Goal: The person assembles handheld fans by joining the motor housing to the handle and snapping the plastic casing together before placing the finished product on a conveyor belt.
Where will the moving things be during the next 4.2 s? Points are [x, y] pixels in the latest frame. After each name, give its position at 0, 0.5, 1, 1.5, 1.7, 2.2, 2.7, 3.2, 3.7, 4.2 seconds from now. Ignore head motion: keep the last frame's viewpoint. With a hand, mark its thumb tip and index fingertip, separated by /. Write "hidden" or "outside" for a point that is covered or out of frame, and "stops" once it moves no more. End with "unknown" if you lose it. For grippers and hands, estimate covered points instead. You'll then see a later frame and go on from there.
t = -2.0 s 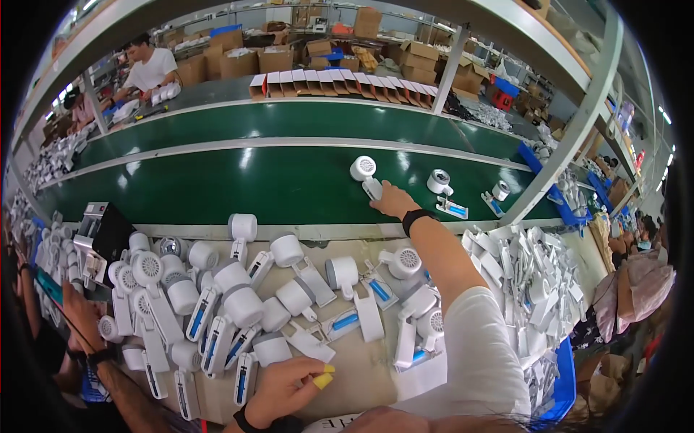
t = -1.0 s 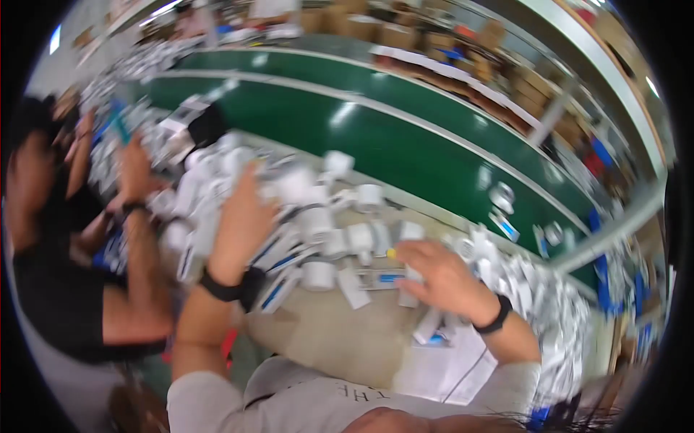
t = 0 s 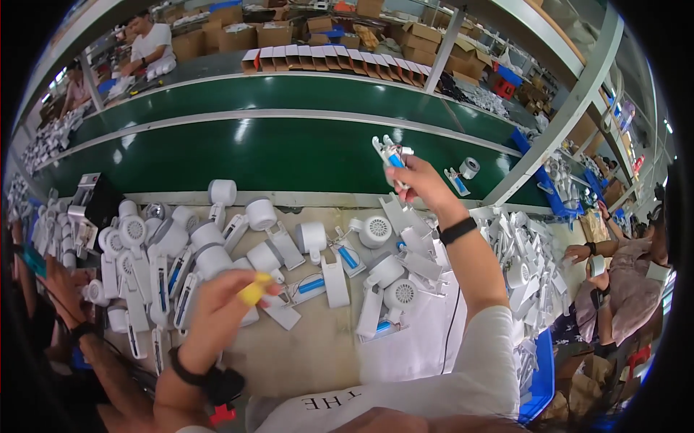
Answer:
white handheld fan: [393, 158] [316, 276] [343, 324] [352, 320] [353, 318] [355, 317] [351, 323] [365, 344] [323, 298] [314, 292]
white plastic handle cover: hidden hidden hidden hidden hidden hidden hidden hidden [446, 285] [436, 305]
left hand: [250, 293]/[261, 277] [320, 273]/[335, 264] [328, 312]/[346, 318] [345, 320]/[350, 310] [347, 323]/[350, 312] [349, 325]/[344, 309] [348, 334]/[340, 313] [354, 351]/[353, 347] [318, 292]/[335, 284] [315, 292]/[322, 272]
right hand: [389, 171]/[391, 175] [329, 309]/[345, 276] [362, 310]/[384, 263] [382, 320]/[395, 292] [383, 318]/[392, 292] [395, 330]/[395, 280] [382, 330]/[360, 291] [382, 346]/[367, 306] [454, 297]/[462, 273] [440, 311]/[438, 290]

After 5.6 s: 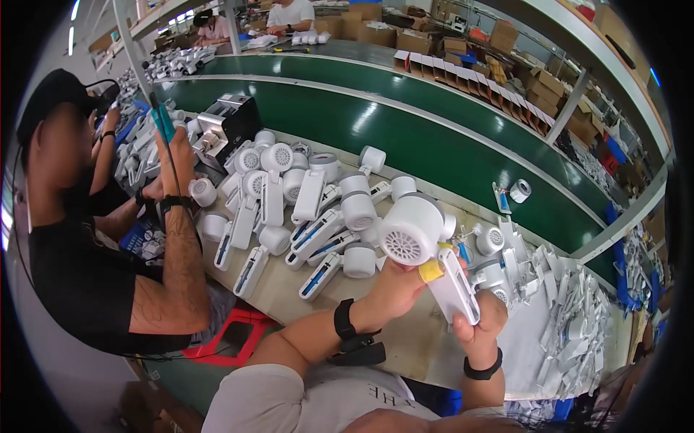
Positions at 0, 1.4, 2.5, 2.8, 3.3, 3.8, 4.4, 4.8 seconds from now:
white handheld fan: [430, 254] [242, 142] [257, 148] stops
white handheld fan: [511, 195] [496, 187] [471, 239] [462, 268] [463, 273] [472, 284] [464, 266] [451, 258]
white plastic handle cover: hidden hidden hidden hidden hidden hidden [545, 272] [542, 297]
left hand: [437, 264]/[448, 243] [230, 151]/[226, 150] [450, 227]/[458, 223] [454, 261]/[455, 242] [449, 276]/[449, 271] [448, 302]/[449, 281] [436, 260]/[448, 256] [435, 259]/[446, 255]
right hand: [449, 309]/[470, 309] [514, 207]/[514, 189] [486, 250]/[501, 196] [484, 298]/[480, 257] [482, 290]/[501, 252] [482, 295]/[483, 257] [545, 275]/[548, 268] [541, 314]/[551, 293]

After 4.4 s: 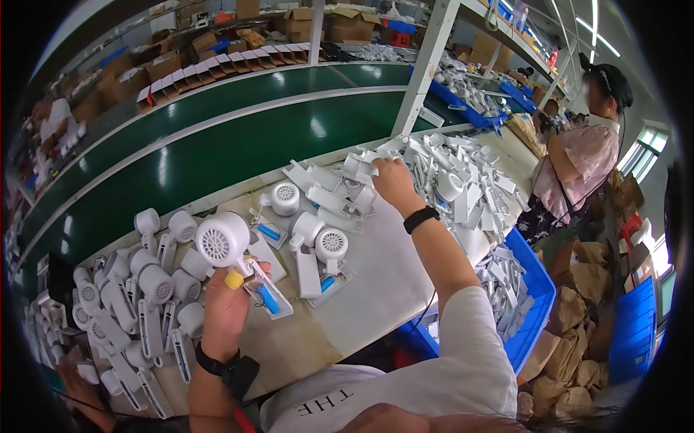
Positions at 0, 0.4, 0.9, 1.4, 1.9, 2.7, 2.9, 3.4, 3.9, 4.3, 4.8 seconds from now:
white handheld fan: [243, 263] [248, 258] [248, 257] [237, 258] [240, 258] [230, 264] [237, 262] [193, 255] [225, 256] [61, 218] [71, 287]
white plastic handle cover: [374, 171] [388, 194] [395, 235] [420, 229] [411, 235] [247, 272] [258, 267] [233, 258] [264, 272] hidden hidden
left hand: [233, 271]/[244, 254] [241, 264]/[251, 250] [246, 268]/[250, 248] [236, 267]/[241, 249] [241, 267]/[243, 249] [234, 271]/[232, 253] [241, 270]/[236, 252] [207, 264]/[195, 241] [223, 277]/[205, 242] [66, 231]/[62, 227] [71, 299]/[65, 295]
right hand: [377, 174]/[375, 165] [402, 207]/[394, 183] [404, 255]/[395, 254] [410, 243]/[418, 214] [411, 244]/[415, 214] [261, 280]/[232, 251] [263, 281]/[235, 251] [256, 270]/[249, 234] [284, 292]/[283, 252] [276, 277]/[259, 258] [309, 275]/[303, 262]

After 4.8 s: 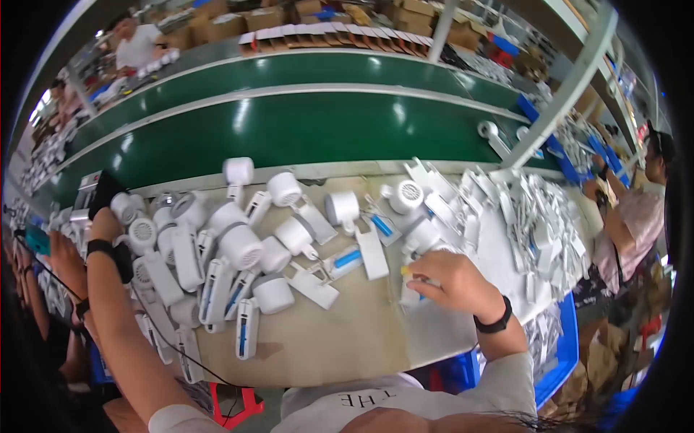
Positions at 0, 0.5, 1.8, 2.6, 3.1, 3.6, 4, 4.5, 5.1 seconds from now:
white handheld fan: [117, 212] [123, 226] stops
white handheld fan: [393, 208] [395, 211] [377, 273] [375, 253] [384, 262] [397, 276] [408, 279] [357, 237] [341, 226]
left hand: [113, 224]/[108, 219] [297, 220]/[302, 195] [340, 242]/[370, 234] [361, 257]/[351, 245] [368, 263]/[368, 254] [384, 284]/[377, 262] [401, 289]/[397, 282] [342, 242]/[354, 225] [339, 233]/[347, 218]
right hand: [414, 287]/[413, 273] [410, 209]/[403, 180] [423, 268]/[387, 216] [406, 256]/[408, 226] [415, 270]/[418, 228] [424, 283]/[406, 238] [426, 280]/[408, 232] [485, 207]/[486, 202] [488, 229]/[494, 204]

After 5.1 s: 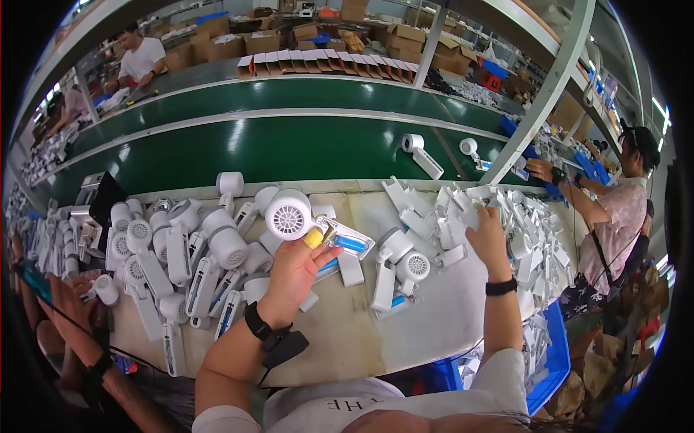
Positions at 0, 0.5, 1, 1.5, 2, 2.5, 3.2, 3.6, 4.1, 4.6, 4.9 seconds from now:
white handheld fan: [316, 226] [313, 233] [305, 226] [316, 223] [123, 185] [155, 222] [155, 242] stops
white handheld fan: [421, 154] [421, 154] [421, 154] [421, 154] [421, 154] [421, 154] [376, 152] [340, 154] [249, 236] [227, 303] [227, 276]
white plastic handle cover: [477, 211] [343, 249] [340, 248] [345, 251] hidden hidden hidden hidden hidden hidden hidden
left hand: [315, 235]/[324, 223] [313, 238]/[320, 223] [312, 236]/[309, 215] [324, 244]/[323, 222] [128, 192]/[122, 189] [160, 228]/[148, 223] [282, 317]/[274, 304] [318, 310]/[316, 295] [313, 322]/[307, 292] [242, 282]/[263, 267] [247, 276]/[243, 252]
right hand: [465, 238]/[470, 214] [357, 263]/[348, 244] [359, 264]/[354, 250] [355, 283]/[359, 273] [380, 278]/[375, 263] [386, 289]/[381, 274] [383, 170]/[393, 164] [357, 170]/[359, 147] [291, 252]/[286, 222] [306, 321]/[281, 323] [323, 336]/[300, 337]

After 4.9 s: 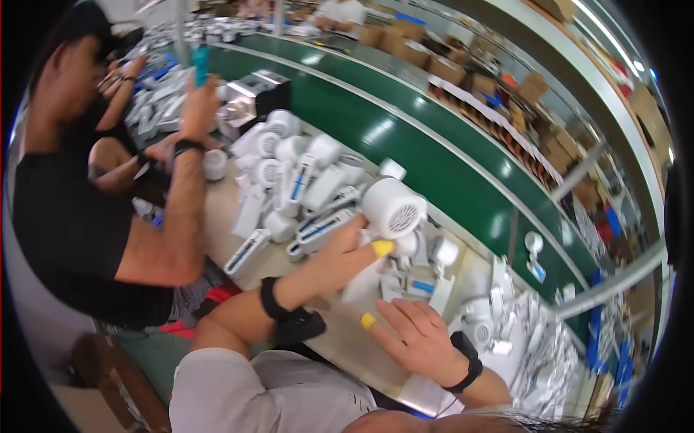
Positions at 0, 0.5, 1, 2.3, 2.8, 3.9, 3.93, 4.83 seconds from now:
white handheld fan: [380, 236] [354, 310] [371, 281] [355, 287] stops
white handheld fan: [534, 255] [534, 255] [534, 255] [468, 309] [467, 315] [456, 324] stops
left hand: [381, 247]/[386, 227] [339, 322]/[345, 303] [348, 313]/[366, 282] [451, 308]/[456, 298] [447, 295]/[450, 310] [435, 324]/[436, 315] [434, 324]/[436, 315] [434, 333]/[436, 320]
right hand: [396, 332]/[383, 321] [444, 327]/[444, 320] [531, 280]/[533, 274] [431, 326]/[464, 309] [485, 336]/[454, 304] [462, 343]/[484, 325] [462, 344]/[484, 324] [463, 350]/[483, 311]

